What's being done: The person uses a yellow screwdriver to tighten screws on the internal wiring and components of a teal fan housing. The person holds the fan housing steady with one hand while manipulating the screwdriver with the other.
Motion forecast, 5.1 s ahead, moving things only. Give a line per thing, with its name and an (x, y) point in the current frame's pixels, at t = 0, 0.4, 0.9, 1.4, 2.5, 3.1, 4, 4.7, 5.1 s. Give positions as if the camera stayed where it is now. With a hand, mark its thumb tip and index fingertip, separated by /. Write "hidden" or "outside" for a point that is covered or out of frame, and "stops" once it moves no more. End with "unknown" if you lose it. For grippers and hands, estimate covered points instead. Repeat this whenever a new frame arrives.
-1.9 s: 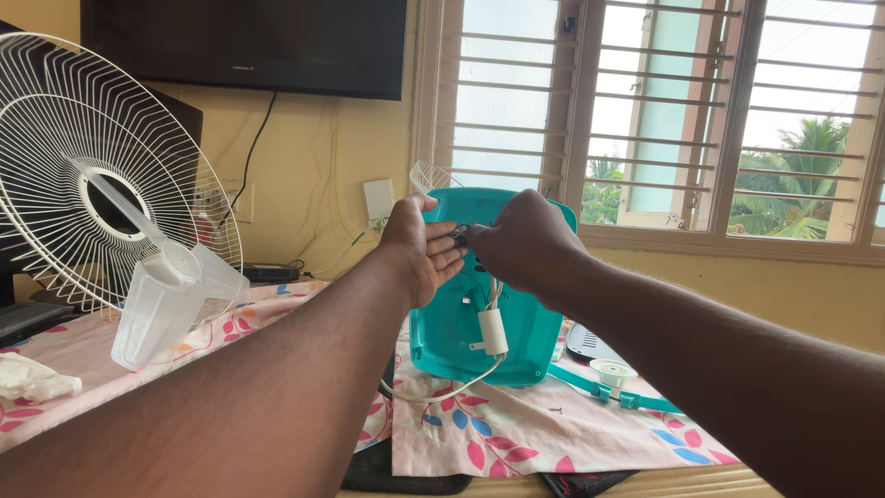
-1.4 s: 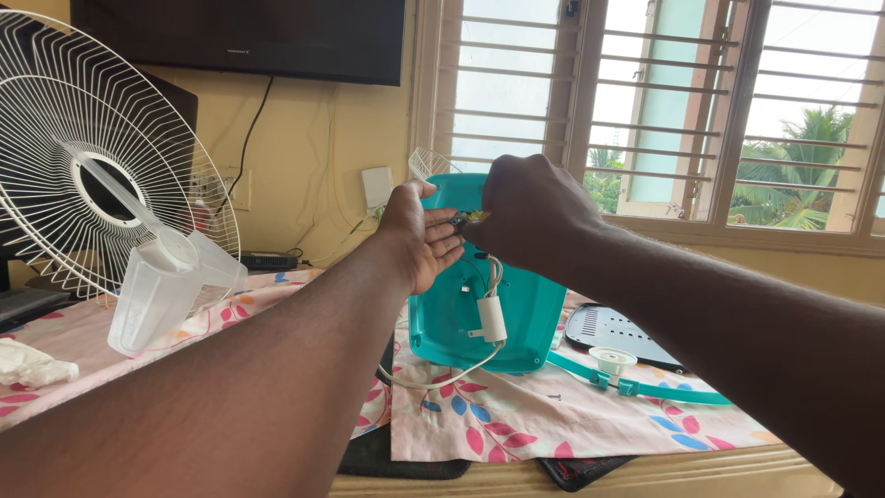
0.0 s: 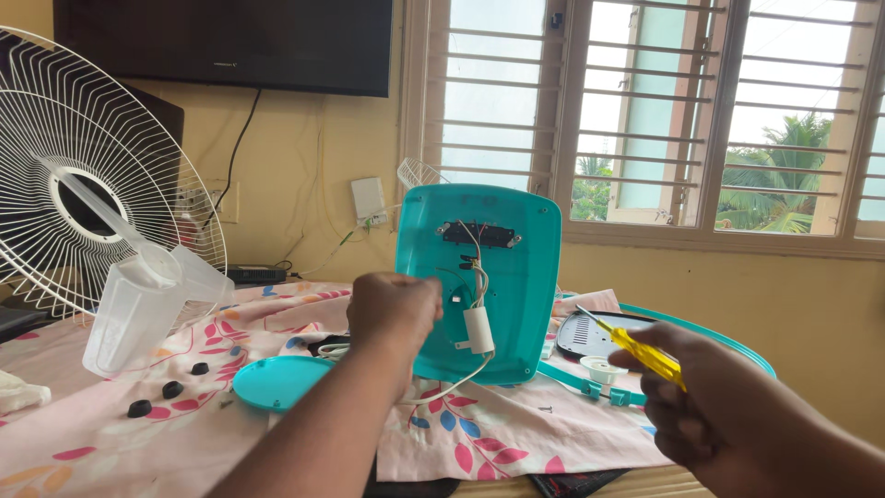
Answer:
yellow screwdriver: (644, 354) (622, 396) (626, 391) (614, 394) (623, 329) (562, 289) (530, 295) (536, 287) (589, 322)
white wired capacitor: (478, 329) (466, 319) (453, 310) (476, 322) (468, 335) (468, 345) (459, 358) (467, 337) (468, 332)
left hand: (432, 296)/(432, 311) (486, 311)/(443, 312) (470, 318)/(467, 329) (484, 319)/(488, 323) (485, 322)/(479, 326) (496, 344)/(445, 319) (480, 345)/(456, 294) (482, 318)/(482, 329) (482, 312)/(476, 319)
right hand: (643, 335)/(617, 366) (623, 379)/(620, 415) (626, 373)/(624, 411) (611, 380)/(602, 409) (602, 336)/(596, 365) (505, 316)/(520, 313) (489, 319)/(492, 318) (499, 333)/(515, 311) (552, 359)/(572, 363)

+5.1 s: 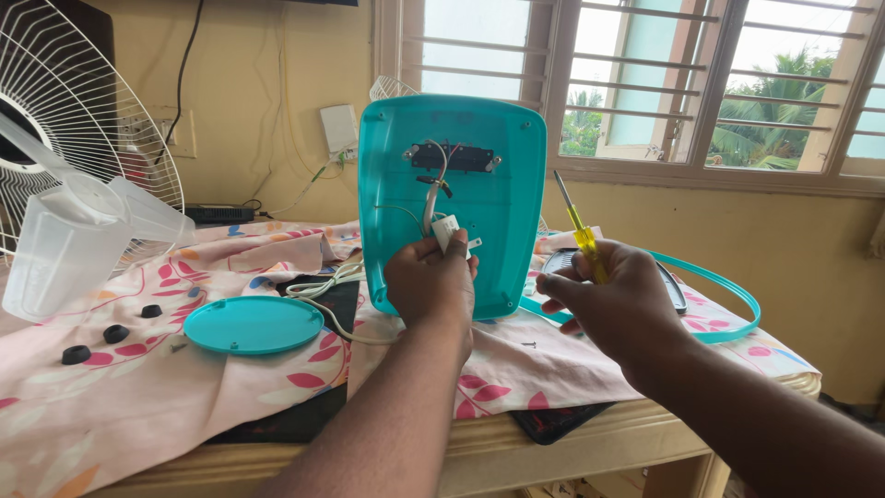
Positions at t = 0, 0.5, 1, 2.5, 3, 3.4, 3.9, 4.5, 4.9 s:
yellow screwdriver: (584, 239) (576, 281) (562, 293) (527, 192) (522, 191) (516, 190) (521, 192) (507, 182) (521, 193)
right hand: (540, 281)/(561, 286) (534, 320)/(553, 318) (535, 346)/(541, 341) (481, 234)/(513, 231) (480, 231)/(506, 235) (477, 228)/(506, 224) (481, 228)/(507, 228) (476, 231)/(503, 226) (482, 230)/(502, 234)

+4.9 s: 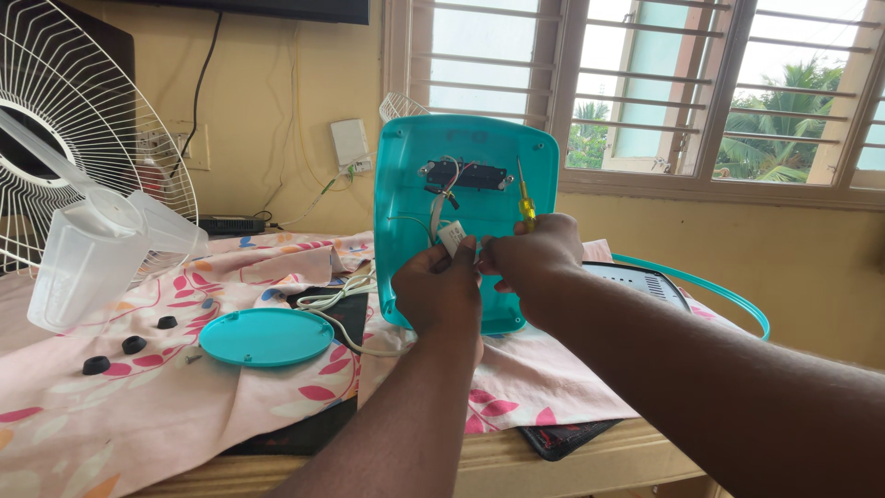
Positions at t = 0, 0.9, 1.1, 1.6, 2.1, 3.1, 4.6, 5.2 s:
yellow screwdriver: (527, 208) (547, 267) (524, 273) (508, 273) (504, 267) (511, 275) (497, 260) (490, 256)
right hand: (489, 244)/(508, 247) (539, 283)/(545, 279) (521, 289)/(541, 311) (509, 286)/(522, 302) (503, 276)/(514, 303) (507, 272)/(498, 265) (498, 258)/(488, 277) (499, 251)/(506, 247)

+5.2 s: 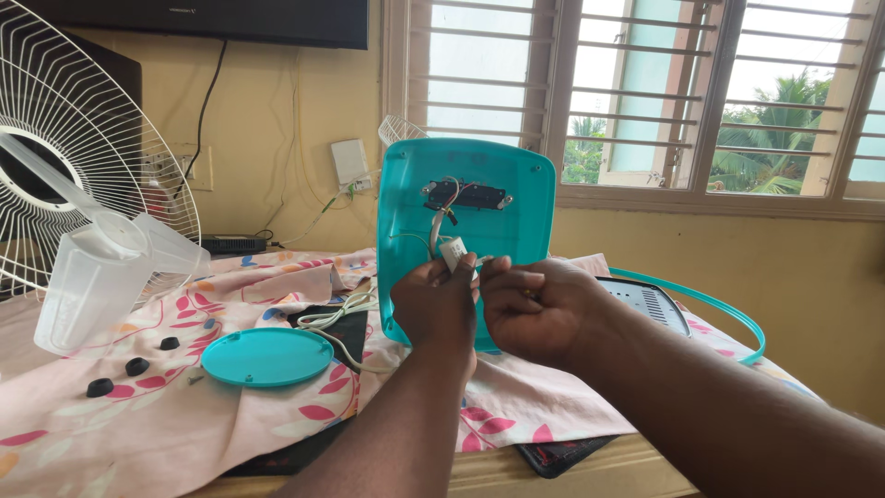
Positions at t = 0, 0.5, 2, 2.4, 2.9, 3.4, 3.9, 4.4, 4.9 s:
yellow screwdriver: (487, 271) (495, 274) (543, 280) (533, 282) (519, 282) (518, 276) (515, 287) (514, 296) (512, 287)
left hand: (473, 254)/(470, 260) (471, 255)/(467, 260) (471, 273)/(465, 262) stops
right hand: (496, 266)/(502, 262) (497, 282)/(501, 294) (556, 282)/(547, 294) (531, 293)/(537, 284) (507, 291)/(516, 268) (514, 296)/(507, 256) (513, 308)/(499, 272) (510, 320)/(484, 276) (495, 298)/(497, 282)

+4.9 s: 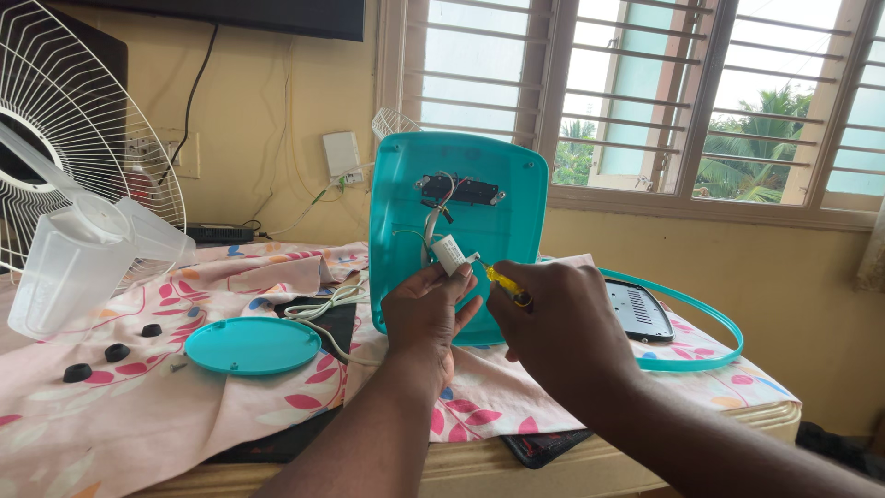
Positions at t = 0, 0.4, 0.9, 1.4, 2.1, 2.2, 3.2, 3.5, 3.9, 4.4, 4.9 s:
yellow screwdriver: (503, 282) (502, 274) (491, 276) (498, 291) (498, 285) (487, 272) (497, 288) (491, 269) (491, 275) (508, 288) (506, 289)
right hand: (486, 293)/(489, 278) (504, 267)/(514, 327) (501, 279)/(493, 302) (503, 266)/(488, 306) (500, 275)/(490, 286) (500, 285)/(498, 277) (494, 275)/(484, 280) (487, 276)/(505, 294) (498, 276)/(490, 287) (494, 261)/(489, 282) (491, 276)/(484, 290)

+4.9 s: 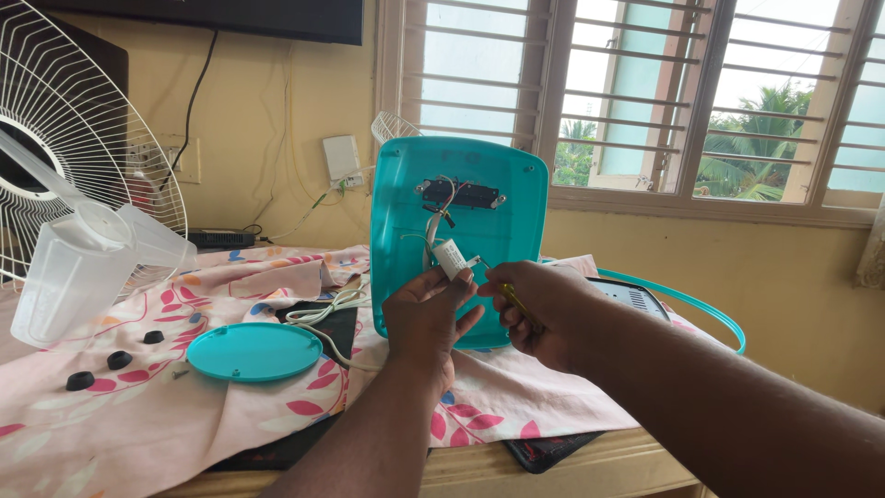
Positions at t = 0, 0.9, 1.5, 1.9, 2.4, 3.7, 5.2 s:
yellow screwdriver: (509, 293) (509, 292) (504, 300) (486, 273) hidden (492, 282) (521, 276)
right hand: (493, 280)/(486, 294) (492, 275)/(483, 291) (489, 280)/(480, 297) (486, 277)/(483, 296) (487, 271)/(470, 274) (493, 282)/(478, 298) (516, 298)/(522, 267)

